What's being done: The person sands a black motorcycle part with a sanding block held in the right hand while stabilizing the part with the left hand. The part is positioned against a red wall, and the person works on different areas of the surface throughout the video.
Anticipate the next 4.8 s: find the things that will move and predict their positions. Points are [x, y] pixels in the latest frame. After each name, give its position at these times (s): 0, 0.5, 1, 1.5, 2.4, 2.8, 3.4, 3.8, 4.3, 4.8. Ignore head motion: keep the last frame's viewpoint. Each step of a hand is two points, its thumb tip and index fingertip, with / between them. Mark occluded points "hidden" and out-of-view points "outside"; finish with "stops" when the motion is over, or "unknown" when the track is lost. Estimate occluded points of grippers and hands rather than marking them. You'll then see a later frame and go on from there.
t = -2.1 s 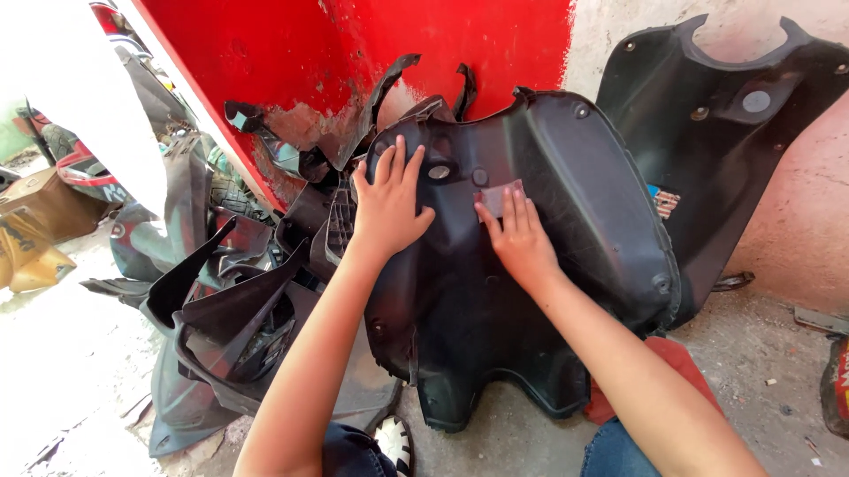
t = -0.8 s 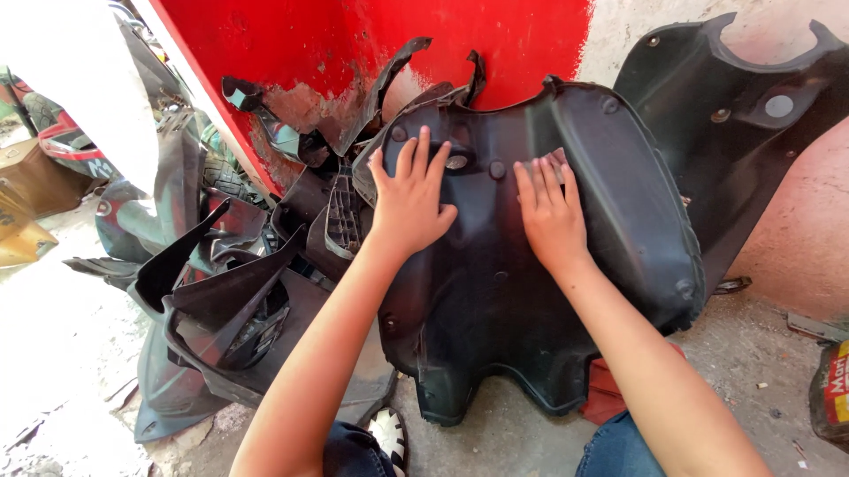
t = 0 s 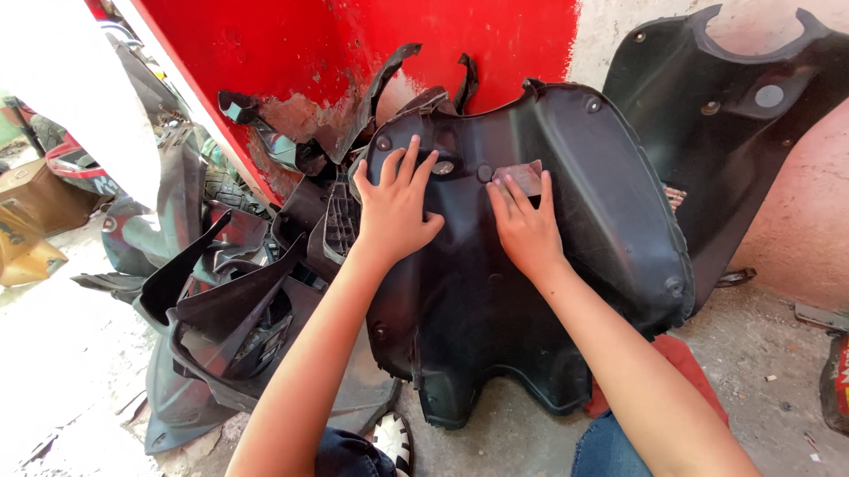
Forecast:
small piece of sandpaper: [520, 179] [521, 178] [506, 193] [517, 200] [526, 207] [532, 214] [541, 191] [533, 194] [474, 234] [435, 229]
left hand: [430, 217]/[429, 153] [430, 218]/[427, 154] [431, 216]/[431, 154] [433, 216]/[433, 154] [433, 214]/[432, 152] [431, 212]/[430, 151] [427, 212]/[426, 151] [431, 211]/[431, 152] [431, 211]/[430, 148] [430, 188]/[428, 145]
right hand: [503, 211]/[496, 184] [514, 201]/[508, 174] [492, 212]/[486, 189] [505, 223]/[497, 194] [517, 236]/[509, 205] [530, 243]/[524, 213] [533, 231]/[526, 200] [531, 225]/[516, 197] [476, 262]/[462, 228] [447, 266]/[437, 229]

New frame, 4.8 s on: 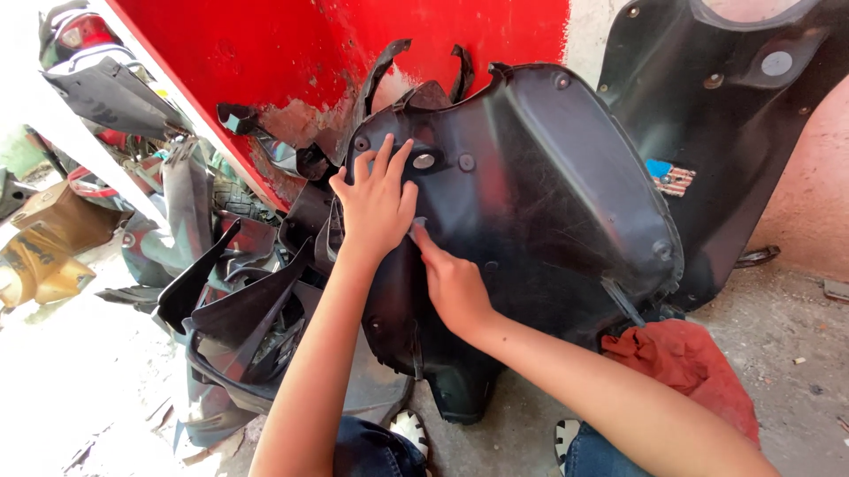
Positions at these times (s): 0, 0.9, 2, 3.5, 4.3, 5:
small piece of sandpaper: [419, 225] [427, 242] [440, 245] [388, 217] [446, 244] [435, 242]
black motorcycle leg shield panel: [504, 241] [502, 236] [516, 239] [461, 222] [505, 236] [512, 250]
left hand: [411, 185]/[405, 141] [415, 177]/[399, 139] [409, 204]/[377, 162] [369, 207]/[355, 171] [394, 221]/[385, 182] [405, 230]/[384, 190]
right hand: [434, 261]/[421, 225] [434, 262]/[427, 235] [426, 248]/[440, 236] [391, 230]/[395, 210] [440, 255]/[447, 238] [427, 257]/[439, 232]

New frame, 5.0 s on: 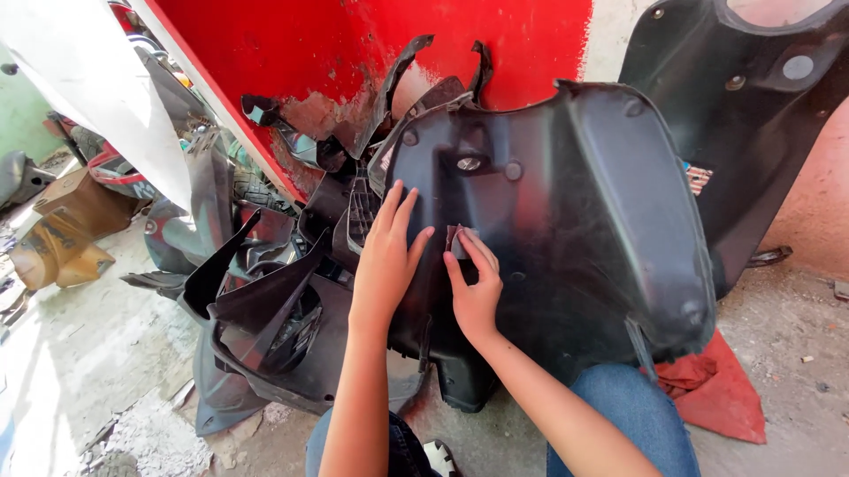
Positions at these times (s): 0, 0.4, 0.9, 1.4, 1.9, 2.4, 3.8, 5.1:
small piece of sandpaper: [458, 241] [445, 240] [448, 250] [459, 266] [449, 277] [442, 293] [442, 313] [437, 329]
black motorcycle leg shield panel: [536, 252] [528, 242] [525, 234] [522, 236] [528, 228] stops
right hand: [449, 256]/[462, 231] [439, 260]/[447, 233] [439, 273]/[443, 247] [456, 282]/[461, 264] [442, 300]/[445, 277] [442, 307]/[447, 289] [442, 328]/[441, 310] [438, 347]/[437, 324]

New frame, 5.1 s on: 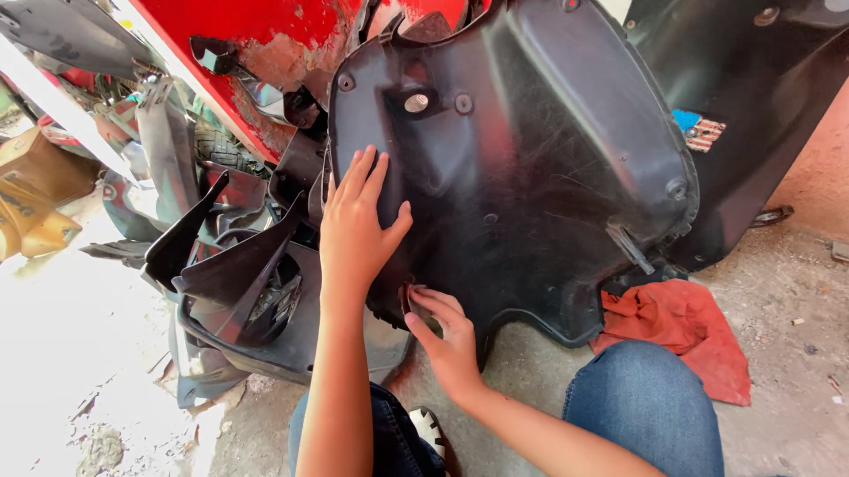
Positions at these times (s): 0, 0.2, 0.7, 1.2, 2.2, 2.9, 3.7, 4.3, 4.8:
small piece of sandpaper: [410, 298] [412, 298] [417, 294] [420, 293] [418, 305] [442, 310] [425, 259] [422, 252] [435, 272]
right hand: [411, 317]/[411, 293] [418, 314]/[415, 295] [425, 308]/[421, 287] [423, 310]/[423, 285] [431, 339]/[425, 303] [452, 310]/[448, 292] [426, 273]/[429, 249] [424, 274]/[425, 246] [437, 295]/[431, 268]

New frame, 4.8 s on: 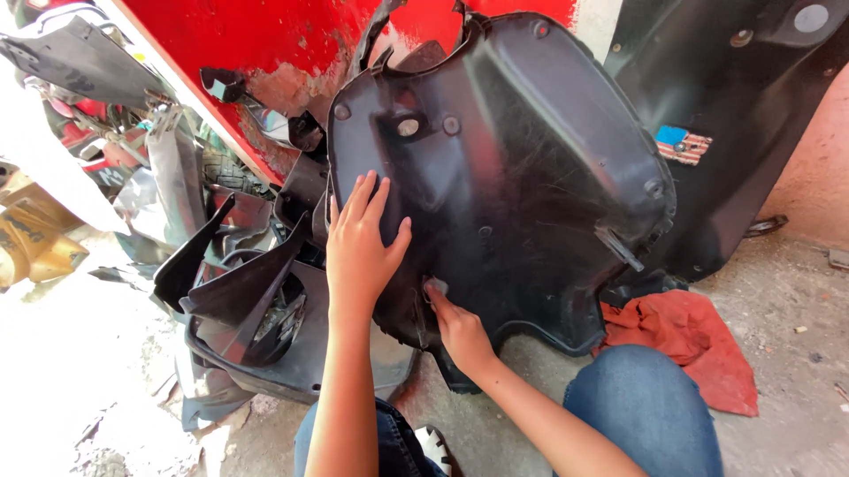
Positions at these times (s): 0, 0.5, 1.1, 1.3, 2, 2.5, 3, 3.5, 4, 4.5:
small piece of sandpaper: [435, 288] [428, 290] [429, 273] [435, 279] [536, 373] [539, 365] [452, 260] [426, 231] [432, 251] [442, 236]
black motorcycle leg shield panel: [497, 204] [496, 203] [497, 206] [492, 207] [487, 204] [486, 200] [477, 202] [490, 199] [497, 198] [497, 197]
left hand: [405, 222]/[383, 180] [406, 228]/[383, 182] [409, 238]/[396, 183] [404, 238]/[390, 184] [405, 242]/[395, 192] [401, 240]/[394, 190] [415, 232]/[400, 224] [422, 238]/[415, 230] [429, 251]/[419, 220] [420, 237]/[411, 226]
right hand: [438, 311]/[431, 284] [436, 313]/[431, 288] [426, 291]/[426, 277] [435, 297]/[432, 288] [513, 311]/[512, 311] [542, 375]/[548, 368] [474, 257]/[471, 264] [441, 246]/[446, 223] [445, 268]/[451, 263] [454, 240]/[451, 237]

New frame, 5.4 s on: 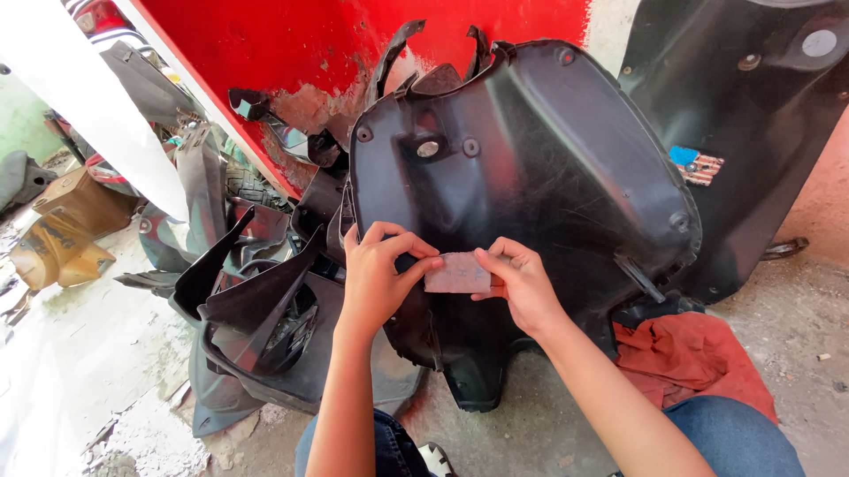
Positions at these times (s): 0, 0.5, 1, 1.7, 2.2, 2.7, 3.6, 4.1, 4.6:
small piece of sandpaper: [458, 273] [490, 229] [436, 284] [444, 259] [461, 249] [454, 227] [462, 234] [512, 209] [536, 200]
left hand: [439, 262]/[431, 253] [432, 250]/[414, 199] [424, 242]/[362, 191] [426, 250]/[376, 190] [415, 240]/[379, 194] [401, 241]/[386, 198] [433, 266]/[396, 201] [433, 266]/[401, 204] [438, 268]/[408, 205]
right hand: [481, 252]/[486, 266] [498, 242]/[505, 219] [434, 306]/[435, 282] [439, 287]/[438, 263] [452, 268]/[453, 247] [446, 248]/[442, 225] [451, 261]/[451, 242] [486, 235]/[484, 218] [509, 220]/[514, 199]

